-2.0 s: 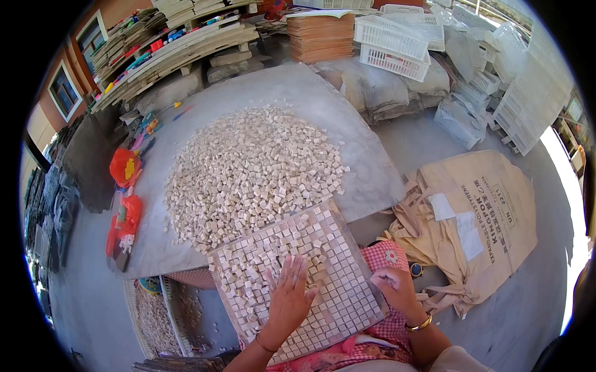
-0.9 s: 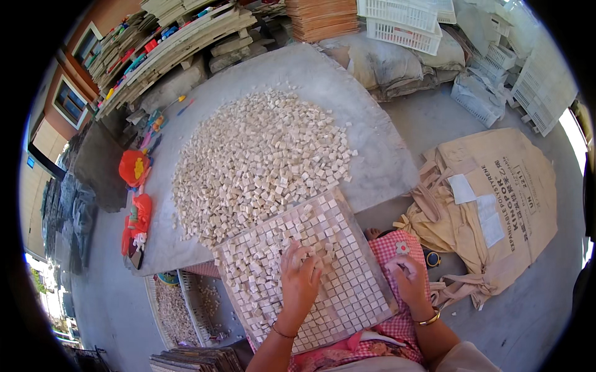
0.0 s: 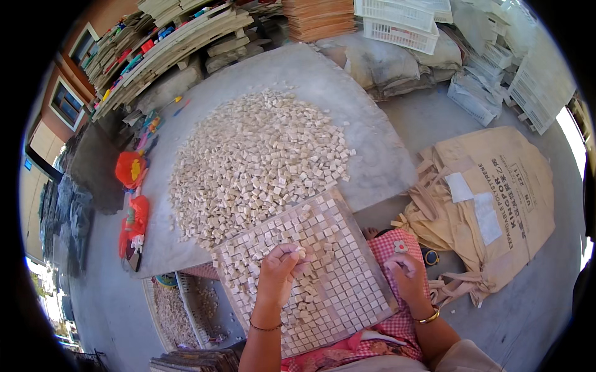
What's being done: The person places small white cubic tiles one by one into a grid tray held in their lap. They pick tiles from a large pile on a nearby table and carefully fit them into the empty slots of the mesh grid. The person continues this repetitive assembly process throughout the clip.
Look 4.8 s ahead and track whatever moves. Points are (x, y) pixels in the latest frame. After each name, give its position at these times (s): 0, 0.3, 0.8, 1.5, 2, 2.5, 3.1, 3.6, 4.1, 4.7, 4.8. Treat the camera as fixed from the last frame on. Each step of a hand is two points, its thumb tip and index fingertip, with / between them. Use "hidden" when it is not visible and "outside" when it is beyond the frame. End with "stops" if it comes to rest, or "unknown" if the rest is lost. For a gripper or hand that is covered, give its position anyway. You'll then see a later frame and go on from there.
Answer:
handful of small white tiles: (297, 255) (302, 263) (289, 306) (282, 322) (286, 324) (323, 325) (316, 334) (321, 331) (324, 331) (320, 335) (319, 335)
left hand: (297, 253)/(298, 248) (303, 268)/(304, 250) (285, 299)/(292, 295) (278, 310)/(283, 310) (282, 311)/(287, 312) (315, 313)/(331, 312) (315, 319)/(325, 325) (319, 317)/(328, 322) (321, 319)/(334, 319) (319, 319)/(329, 323) (320, 319)/(330, 323)
right hand: (390, 264)/(388, 263) (391, 262)/(389, 261) (342, 265)/(339, 260) (334, 250)/(334, 248) (337, 261)/(334, 252) (323, 307)/(321, 294) (322, 282)/(316, 270) (322, 279)/(317, 272) (328, 283)/(326, 272) (323, 271)/(315, 261) (323, 273)/(314, 262)

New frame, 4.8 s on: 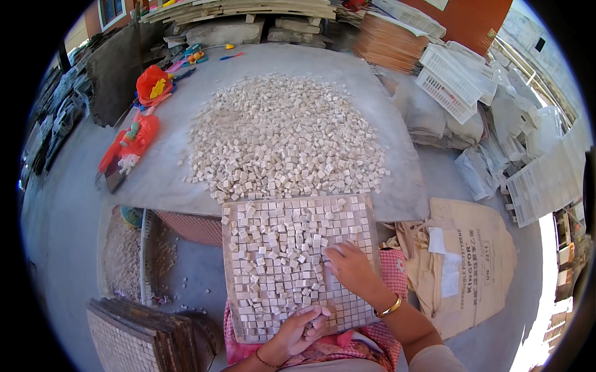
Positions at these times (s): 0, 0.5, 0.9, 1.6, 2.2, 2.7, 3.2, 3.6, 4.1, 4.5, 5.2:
handful of small white tiles: (311, 325) (308, 316) (296, 324) (311, 275) hidden hidden hidden hidden hidden hidden (310, 306)
handful of small white tiles: hidden hidden hidden hidden hidden hidden hidden hidden hidden (353, 286) (335, 300)
left hand: (316, 308)/(325, 314) (310, 298)/(324, 300) (303, 306)/(315, 312) (310, 275)/(311, 265) (309, 271)/(310, 262) (290, 294)/(293, 289) (291, 294)/(294, 290) (292, 296)/(295, 292) (303, 292)/(304, 282) (303, 284)/(304, 279) (315, 291)/(317, 297)
right hand: (330, 265)/(327, 252) (325, 273)/(326, 261) (319, 265)/(319, 253) (325, 285)/(325, 280) (342, 282)/(341, 275) (321, 282)/(320, 271) (323, 278)/(321, 268) (326, 275)/(325, 266) (322, 285)/(321, 278) (347, 286)/(343, 284) (322, 303)/(319, 296)

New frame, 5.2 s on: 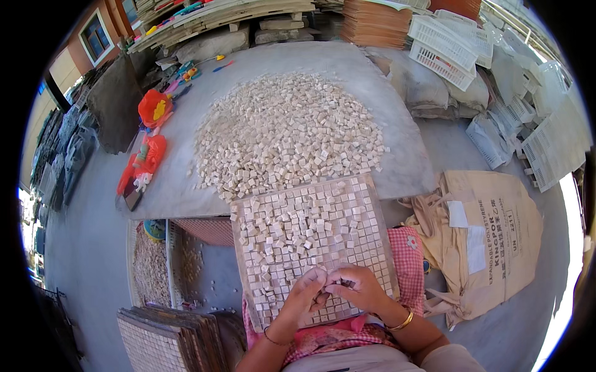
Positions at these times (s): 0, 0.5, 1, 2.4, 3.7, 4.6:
handful of small white tiles: (319, 290) (280, 313) (319, 313) hidden hidden hidden
handful of small white tiles: (344, 283) (328, 268) hidden hidden hidden hidden
left hand: (323, 275)/(326, 281) (280, 294)/(287, 294) (310, 290)/(325, 293) (317, 291)/(314, 281) (313, 302)/(312, 294) (319, 303)/(323, 295)
right hand: (331, 286)/(328, 280) (330, 271)/(328, 265) (321, 312)/(315, 300) (347, 297)/(348, 288) (345, 293)/(346, 282) (339, 300)/(340, 294)

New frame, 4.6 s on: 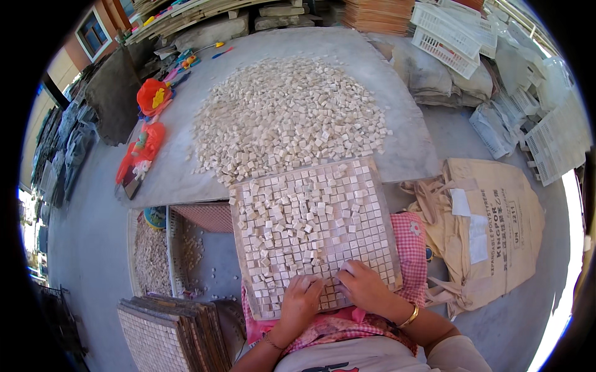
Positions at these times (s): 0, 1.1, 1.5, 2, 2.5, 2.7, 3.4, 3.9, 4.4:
handful of small white tiles: hidden (300, 282) (289, 296) hidden hidden hidden hidden hidden hidden
handful of small white tiles: hidden hidden hidden hidden hidden hidden (355, 292) (348, 295) (340, 297)
left hand: (320, 290)/(324, 281) (300, 278)/(305, 277) (289, 285)/(293, 286) (288, 286)/(292, 286) (293, 288)/(296, 288) (288, 288)/(291, 288) (286, 295)/(292, 296) (315, 331)/(318, 327) (303, 301)/(298, 296)
right hand: (341, 287)/(342, 281) (344, 291)/(341, 282) (355, 298)/(351, 295) (345, 294)/(344, 282) (342, 291)/(342, 284) (347, 294)/(347, 286) (351, 299)/(347, 297) (322, 311)/(324, 300) (343, 294)/(335, 292)

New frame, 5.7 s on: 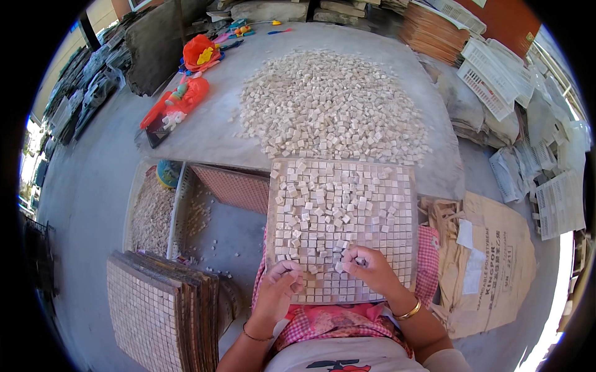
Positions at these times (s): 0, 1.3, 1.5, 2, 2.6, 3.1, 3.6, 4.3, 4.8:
handful of small white tiles: (295, 281) hidden hidden hidden (286, 271) (288, 271) (290, 270) (297, 272) (301, 273)
handful of small white tiles: (359, 262) (369, 282) hidden hidden hidden hidden (359, 263) (372, 269) (373, 276)
left hand: (296, 268)/(301, 267) (332, 282)/(336, 297) (329, 282)/(333, 296) (294, 268)/(298, 273) (292, 272)/(291, 265) (306, 275)/(308, 267) (298, 272)/(299, 271) (323, 280)/(328, 269) (309, 276)/(312, 269)
right hand: (344, 267)/(345, 264) (368, 287)/(368, 281) (361, 293)/(363, 286) (362, 294)/(359, 290) (333, 276)/(331, 271) (325, 274)/(325, 268) (352, 270)/(349, 269) (372, 270)/(365, 268) (361, 281)/(360, 275)

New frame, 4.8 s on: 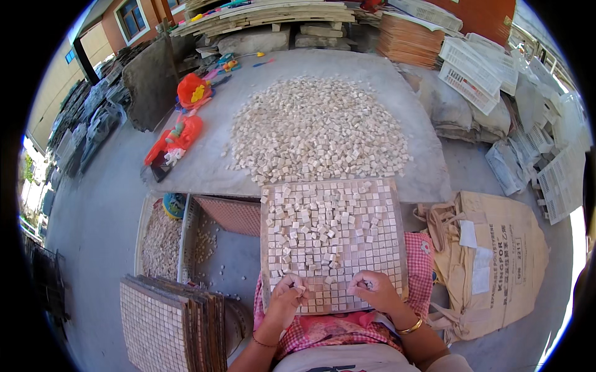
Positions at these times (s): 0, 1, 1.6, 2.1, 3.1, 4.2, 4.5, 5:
handful of small white tiles: (294, 286) hidden hidden hidden (266, 307) hidden hidden hidden
handful of small white tiles: (363, 285) hidden hidden (330, 288) (303, 296) (333, 281) (306, 308) hidden
left hand: (302, 288)/(305, 282) (287, 291)/(294, 290) (275, 291)/(281, 291) (293, 292)/(291, 288) (275, 303)/(273, 302) (285, 312)/(281, 308) (288, 312)/(282, 309) (274, 310)/(278, 311)
right hand: (352, 290)/(351, 285) (325, 290)/(327, 287) (301, 300)/(303, 291) (332, 283)/(330, 285) (295, 301)/(294, 294) (323, 288)/(325, 287) (302, 313)/(302, 305) (297, 313)/(298, 308)

